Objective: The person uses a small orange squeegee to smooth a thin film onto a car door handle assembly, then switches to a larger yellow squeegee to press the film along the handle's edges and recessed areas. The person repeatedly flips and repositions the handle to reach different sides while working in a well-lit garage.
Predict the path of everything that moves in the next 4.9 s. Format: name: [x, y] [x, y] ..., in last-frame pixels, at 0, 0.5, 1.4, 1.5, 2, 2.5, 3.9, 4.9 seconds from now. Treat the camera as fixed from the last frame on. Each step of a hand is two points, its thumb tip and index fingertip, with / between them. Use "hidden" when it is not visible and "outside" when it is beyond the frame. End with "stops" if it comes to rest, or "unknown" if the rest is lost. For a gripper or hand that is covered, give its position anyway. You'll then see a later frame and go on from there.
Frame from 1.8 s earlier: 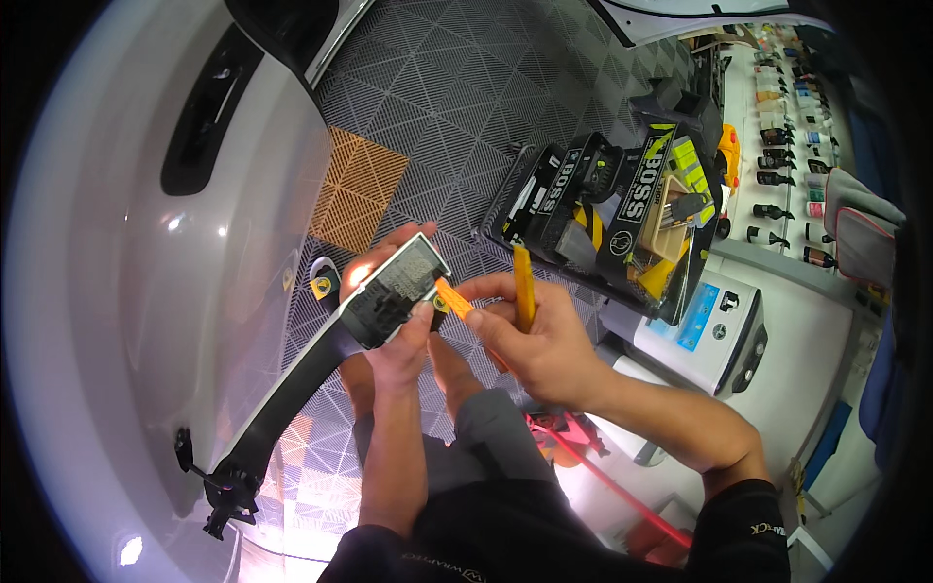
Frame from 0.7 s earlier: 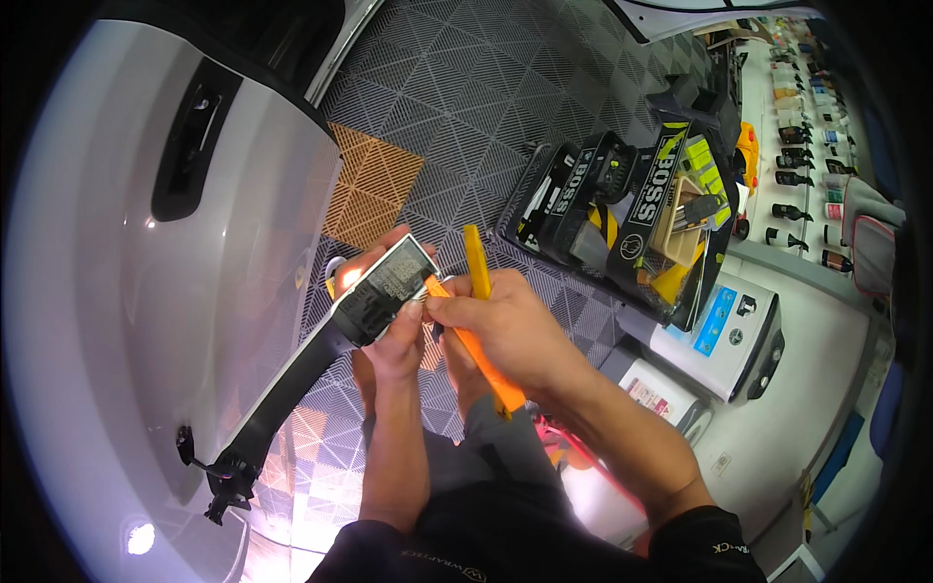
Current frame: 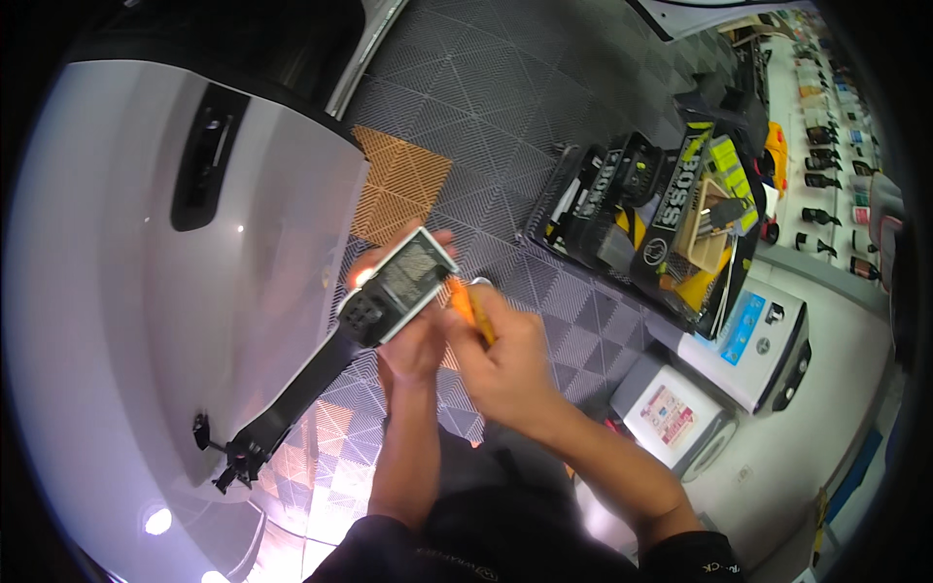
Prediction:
car door handle assembly: [327, 361] [340, 356] [325, 362] [324, 357] [321, 354] [319, 352] [316, 344] [276, 301]
small orange squeegee stick: [459, 299] [514, 374] [512, 356] [492, 360] [473, 357] [438, 275] hidden [424, 240]
narrow yellow pry tool: [480, 318] [529, 298] [489, 276] [483, 273] [483, 270] [453, 285] [438, 273] [430, 179]
left hand: [426, 306]/[374, 245] [443, 317]/[397, 256] [449, 323]/[405, 272] [442, 307]/[393, 264] [437, 296]/[384, 253] [430, 288]/[377, 248] [423, 280]/[372, 236] [370, 231]/[332, 216]
right hand: [455, 314]/[457, 307] [494, 335]/[471, 347] [450, 303]/[456, 332] [449, 305]/[459, 331] [442, 293]/[447, 313] [437, 292]/[447, 305] [434, 286]/[444, 289] [394, 196]/[395, 208]

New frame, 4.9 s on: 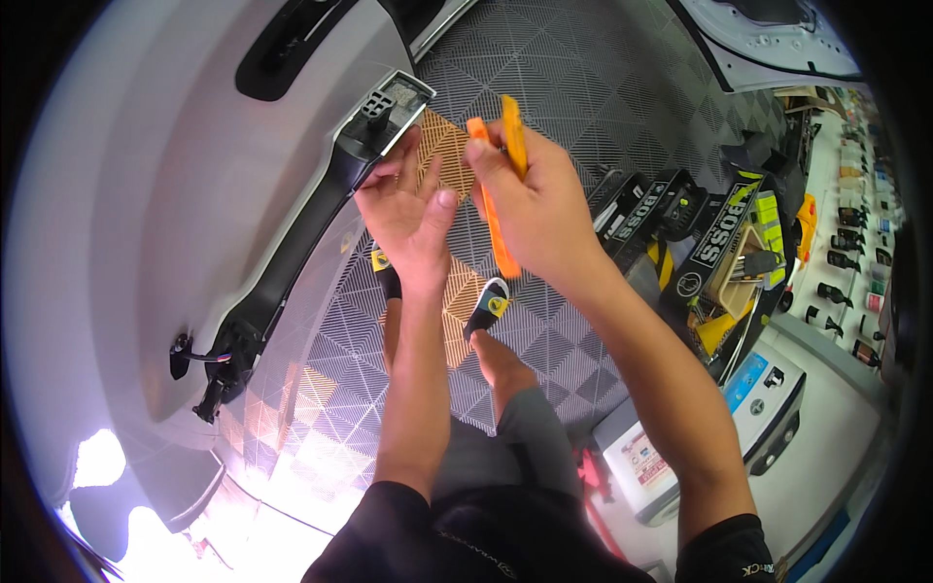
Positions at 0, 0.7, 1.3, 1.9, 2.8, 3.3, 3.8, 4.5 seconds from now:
car door handle assembly: [306, 233] [346, 283] [343, 309] [334, 295] [310, 293] [310, 274] [276, 257] [259, 264]
small orange squeegee stick: [493, 204] [584, 222] [545, 331] [454, 354] [378, 256] [712, 317] [676, 313] [676, 321]
narrow yellow pry tool: [515, 143] [649, 187] [594, 308] [504, 340] [386, 268] [712, 347] [694, 322] [689, 320]
left hand: [432, 182]/[392, 159] [351, 256]/[385, 172] [353, 334]/[371, 183] [447, 291]/[397, 175] [418, 241]/[379, 172] [392, 221]/[361, 166] [327, 197]/[299, 150] [310, 199]/[273, 166]
right hand: [474, 149]/[469, 163] [577, 160]/[543, 178] [534, 313]/[499, 266] [449, 336]/[432, 305] [368, 277]/[365, 292] [698, 326]/[683, 321] [690, 332]/[688, 318] [684, 328]/[684, 317]

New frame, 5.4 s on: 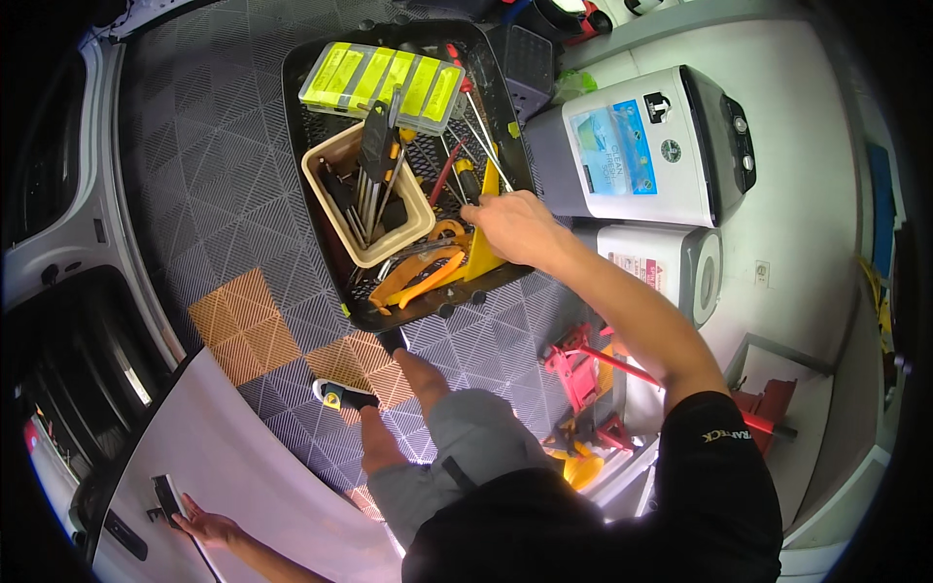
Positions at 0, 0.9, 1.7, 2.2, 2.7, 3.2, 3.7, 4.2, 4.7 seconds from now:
car door handle assembly: [189, 536] [193, 537] [214, 541] [223, 535] [219, 537] [216, 536] [219, 531] stops
large yellow triangular squeegee: [485, 240] [508, 234] [271, 475] [194, 525] [197, 531] [203, 518] stops
left hand: [180, 520]/[165, 509] [182, 519]/[166, 508] [187, 492]/[169, 494] [186, 491]/[164, 489] [191, 500]/[165, 495] [192, 508]/[161, 496] [185, 496]/[164, 491] [189, 495]/[167, 488] [193, 488]/[164, 487]
right hand: [492, 229]/[475, 214] [526, 239]/[510, 237] [267, 479]/[249, 460] [191, 534]/[181, 522] [197, 542]/[179, 525] [196, 526]/[187, 511] [188, 529]/[180, 509] [182, 518]/[185, 513] [180, 514]/[183, 509]

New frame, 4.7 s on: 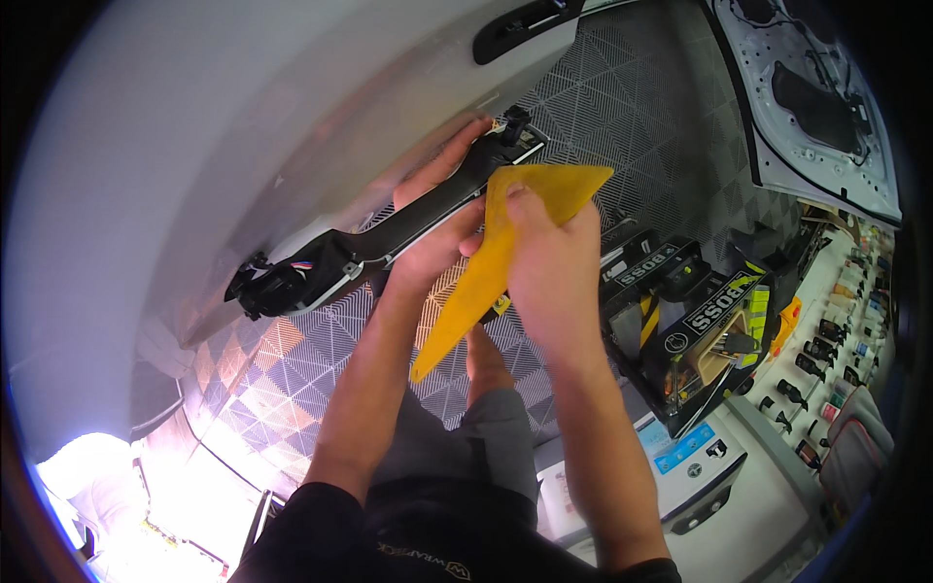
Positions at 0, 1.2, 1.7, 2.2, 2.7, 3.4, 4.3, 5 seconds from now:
car door handle assembly: [401, 227] [408, 237] [414, 217] [436, 191] [420, 204] [436, 198] [448, 204] [431, 212]
large yellow triangular squeegee: [513, 233] [546, 215] [541, 208] [530, 217] [527, 224] [528, 229] [546, 245] [536, 237]
left hand: [490, 192]/[482, 129] [457, 257]/[486, 126] [483, 190]/[509, 119] [462, 151]/[504, 92] [452, 173]/[477, 96] [499, 169]/[515, 112] [511, 137]/[535, 93] [551, 96]/[578, 117]
right hand: [513, 189]/[498, 187] [521, 92]/[508, 152] [525, 131]/[524, 177] [504, 184]/[533, 181] [510, 199]/[524, 186] [501, 203]/[509, 193] [504, 230]/[535, 195] [500, 219]/[530, 193]

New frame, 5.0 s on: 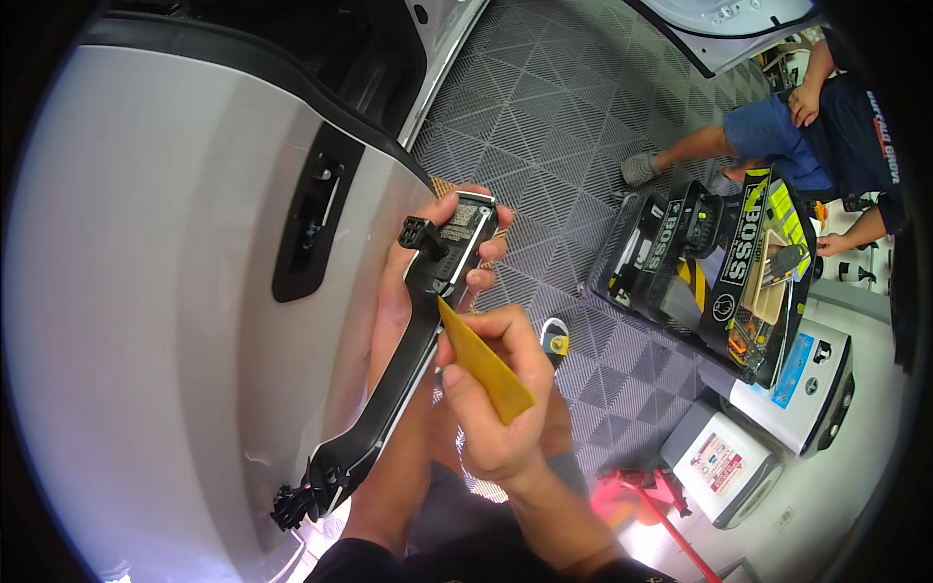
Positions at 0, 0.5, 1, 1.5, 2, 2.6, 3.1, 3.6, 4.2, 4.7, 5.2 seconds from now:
car door handle assembly: [399, 372] [402, 370] [401, 379] [404, 376] [407, 369] [403, 370] [445, 368] [452, 384] [409, 401] [400, 403] [399, 408]
large yellow triangular squeegee: [484, 364] [478, 363] [474, 364] [484, 353] [496, 358] [461, 383] [486, 412] [480, 412] [510, 399] [520, 386] [533, 392]
left hand: [440, 194]/[478, 193] [446, 196]/[478, 196] [440, 202]/[475, 199] [431, 205]/[475, 194] [451, 217]/[488, 185] [448, 202]/[490, 187] [466, 303]/[503, 264] [485, 283]/[489, 278] [499, 300]/[520, 275] [503, 294]/[530, 287] [502, 295]/[518, 296]
right hand: [444, 367]/[457, 327] [450, 372]/[456, 330] [448, 370]/[452, 322] [452, 358]/[452, 326] [459, 369]/[466, 330] [424, 398]/[450, 326] [450, 415]/[478, 321] [466, 419]/[481, 327] [476, 405]/[479, 364] [492, 379]/[483, 367] [521, 394]/[518, 362]

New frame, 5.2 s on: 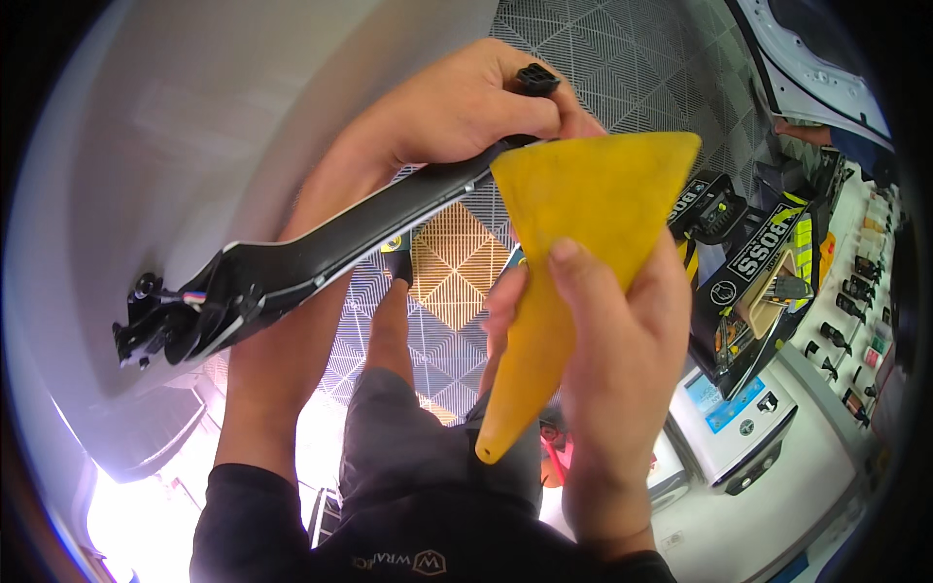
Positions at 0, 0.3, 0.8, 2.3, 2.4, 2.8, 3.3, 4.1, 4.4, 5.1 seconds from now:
car door handle assembly: [357, 227] [360, 227] [362, 231] [357, 225] [357, 224] [367, 218] [367, 207] [381, 195] [378, 209] [581, 154]
large yellow triangular squeegee: [571, 233] [579, 221] [591, 217] [495, 171] [501, 173] [528, 209] [492, 201] [490, 192] [455, 199] [421, 273]
left hand: [547, 123]/[562, 137] [546, 110]/[563, 122] [557, 108]/[565, 129] [525, 86]/[536, 114] [525, 86]/[537, 113] [535, 74]/[560, 97] [532, 54]/[581, 69] [519, 58]/[574, 47] [529, 45]/[572, 48] [574, 87]/[596, 81]
right hand: [561, 224]/[557, 190] [555, 227]/[559, 163] [563, 233]/[576, 193] [456, 192]/[521, 143] [458, 180]/[523, 134] [481, 208]/[498, 178] [446, 210]/[479, 164] [428, 199]/[486, 141] [409, 219]/[488, 151] [388, 326]/[549, 209]

